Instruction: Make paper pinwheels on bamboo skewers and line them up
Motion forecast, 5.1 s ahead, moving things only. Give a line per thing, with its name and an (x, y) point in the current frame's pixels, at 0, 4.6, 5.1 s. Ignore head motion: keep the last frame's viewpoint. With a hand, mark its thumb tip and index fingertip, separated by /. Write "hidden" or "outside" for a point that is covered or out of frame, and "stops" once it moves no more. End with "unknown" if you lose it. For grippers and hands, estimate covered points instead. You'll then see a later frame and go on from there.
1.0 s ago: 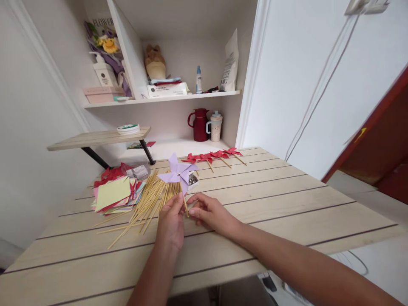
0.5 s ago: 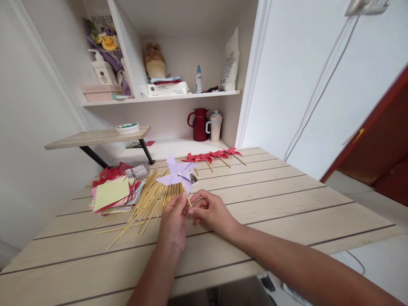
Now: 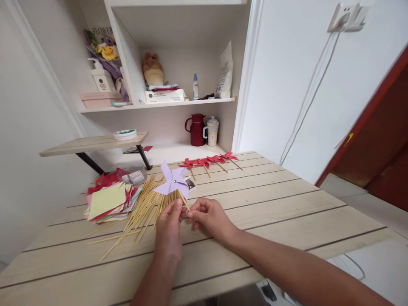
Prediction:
purple paper pinwheel on a bamboo skewer: (175, 183) (244, 155) (243, 154)
right hand: (186, 213)/(192, 216) (258, 164)/(260, 166) (252, 162)/(256, 163)

